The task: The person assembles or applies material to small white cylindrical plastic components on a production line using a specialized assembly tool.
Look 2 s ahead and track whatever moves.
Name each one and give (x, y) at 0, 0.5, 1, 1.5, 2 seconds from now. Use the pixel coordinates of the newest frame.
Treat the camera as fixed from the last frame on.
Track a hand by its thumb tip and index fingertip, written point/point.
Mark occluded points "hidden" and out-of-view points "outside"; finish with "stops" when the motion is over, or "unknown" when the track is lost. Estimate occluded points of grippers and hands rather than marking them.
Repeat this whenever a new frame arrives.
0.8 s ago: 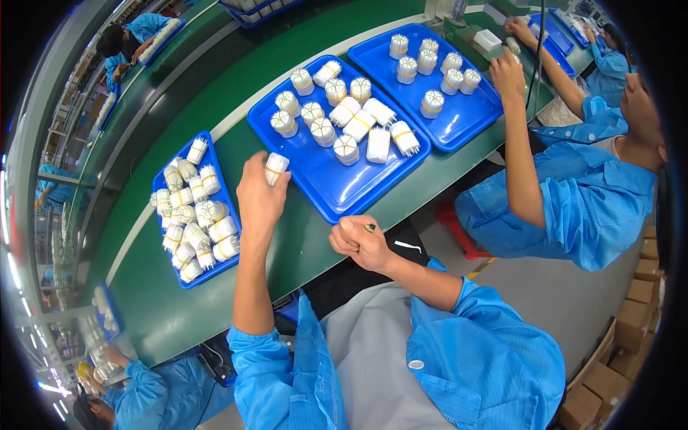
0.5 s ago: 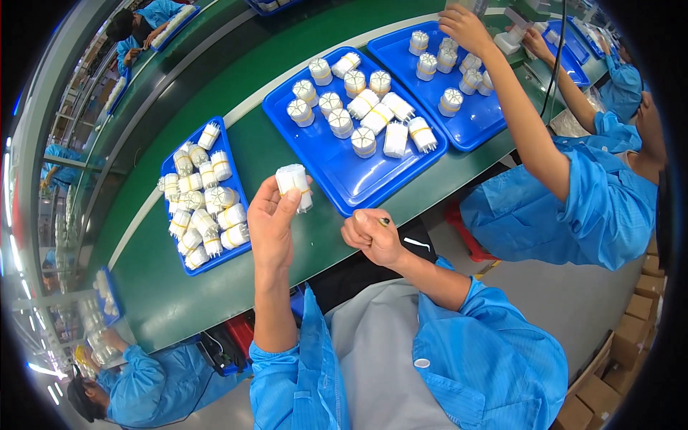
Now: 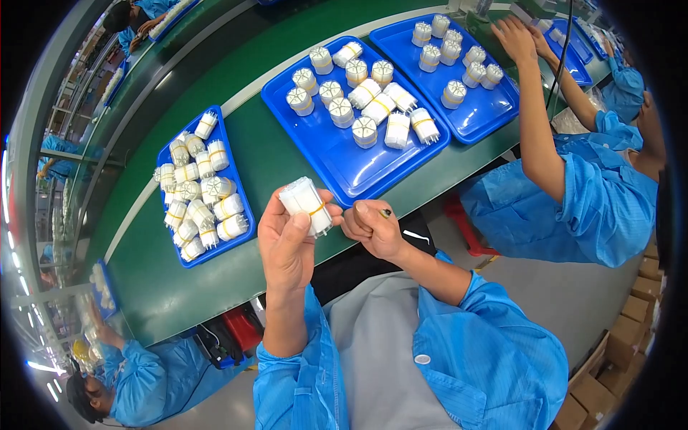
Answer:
rubber-banded bundle of white plastic parts: (306, 206) (339, 238) stops
small metal-tipped hand tool: (384, 214) (410, 222) (396, 212) (402, 220) (387, 210)
left hand: (304, 214)/(304, 182) (365, 244)/(354, 216) (363, 245)/(353, 217) (359, 243)/(339, 216) (355, 236)/(336, 210)
right hand: (365, 200)/(372, 228) (473, 203)/(433, 240) (424, 174)/(415, 226) (452, 188)/(424, 235) (413, 171)/(406, 218)

